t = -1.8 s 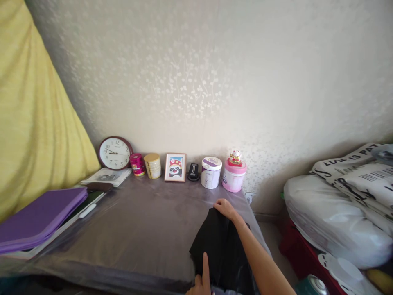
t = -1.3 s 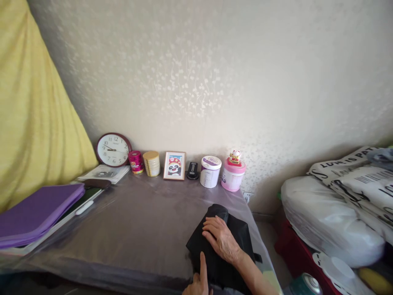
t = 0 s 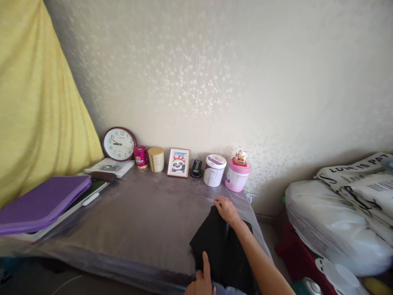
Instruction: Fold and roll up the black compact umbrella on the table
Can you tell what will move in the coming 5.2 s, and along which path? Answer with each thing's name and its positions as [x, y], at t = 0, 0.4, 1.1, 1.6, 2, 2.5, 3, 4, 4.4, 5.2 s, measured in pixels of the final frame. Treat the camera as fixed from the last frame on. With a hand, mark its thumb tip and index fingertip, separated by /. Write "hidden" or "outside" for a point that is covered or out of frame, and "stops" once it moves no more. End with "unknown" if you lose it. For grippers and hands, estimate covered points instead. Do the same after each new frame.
left hand: [208, 291]/[205, 254] [208, 289]/[203, 254] [210, 285]/[203, 254] [210, 286]/[204, 254] [211, 286]/[205, 254] [211, 284]/[205, 256] [216, 283]/[215, 250] [210, 283]/[211, 248] [210, 280]/[210, 247] [210, 280]/[210, 249]
right hand: [215, 203]/[213, 204] [212, 216]/[208, 218] [255, 245]/[251, 246] [243, 235]/[238, 230] [215, 223]/[214, 218] [208, 223]/[208, 220] [206, 233]/[201, 231] [219, 205]/[216, 203] [249, 233]/[247, 231] [246, 233]/[244, 241]

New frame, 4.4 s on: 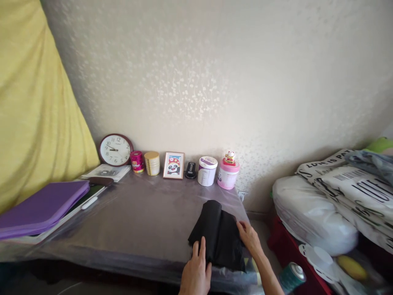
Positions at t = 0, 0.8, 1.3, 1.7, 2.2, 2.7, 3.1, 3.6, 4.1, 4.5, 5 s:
right hand: [238, 223]/[236, 223] [235, 222]/[233, 229] [215, 209]/[215, 208] [206, 212]/[205, 209] [205, 217]/[201, 214] [208, 225]/[203, 219] [210, 204]/[206, 202] [239, 220]/[235, 222] [235, 224]/[232, 228] [231, 221]/[229, 227] [218, 209]/[217, 210]

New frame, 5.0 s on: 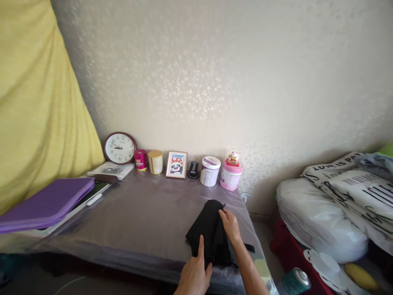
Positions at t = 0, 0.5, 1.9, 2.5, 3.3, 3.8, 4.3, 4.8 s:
left hand: [207, 263]/[200, 236] [207, 264]/[200, 240] [206, 268]/[200, 236] [206, 263]/[198, 235] [205, 250]/[192, 231] [202, 254]/[194, 231] [203, 262]/[196, 235] [203, 263]/[196, 239]
right hand: [221, 210]/[219, 211] [211, 211]/[211, 209] [211, 212]/[205, 208] [236, 213]/[232, 214] [231, 219]/[229, 228] [230, 215]/[227, 221] [219, 208]/[217, 208] [209, 209]/[211, 209]

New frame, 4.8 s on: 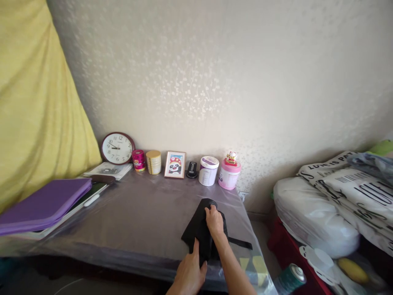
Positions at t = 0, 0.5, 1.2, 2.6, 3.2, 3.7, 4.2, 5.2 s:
black compact umbrella: [205, 230] [205, 230] [204, 226] [232, 226] [215, 234] [216, 238] [218, 239] [214, 238]
left hand: [202, 262]/[196, 238] [201, 261]/[191, 239] [202, 267]/[197, 236] [200, 264]/[209, 265] [201, 259]/[204, 254] [209, 266]/[201, 245] [210, 268]/[200, 243] [213, 272]/[198, 247]
right hand: [208, 208]/[210, 208] [202, 212]/[204, 208] [204, 229]/[198, 226] unknown

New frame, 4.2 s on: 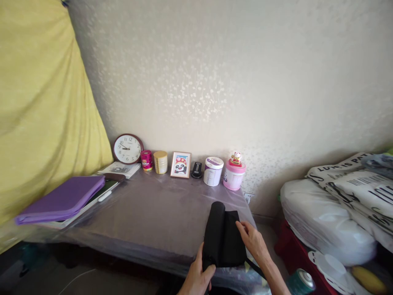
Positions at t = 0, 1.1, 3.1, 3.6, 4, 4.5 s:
right hand: [238, 224]/[237, 226] [209, 219]/[208, 223] unknown

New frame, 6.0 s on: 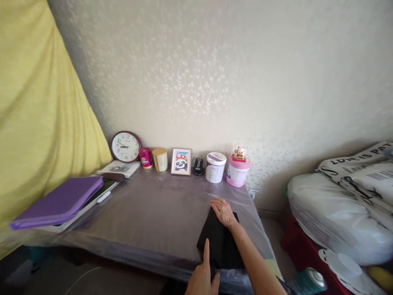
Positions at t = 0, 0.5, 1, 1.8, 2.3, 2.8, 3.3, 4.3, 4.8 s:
right hand: [213, 205]/[209, 206] [247, 218]/[242, 223] [235, 232]/[236, 230] [214, 222]/[214, 217] [207, 225]/[205, 228] [203, 229]/[200, 229] [212, 221]/[206, 220] [241, 220]/[236, 223] [227, 219]/[229, 216]

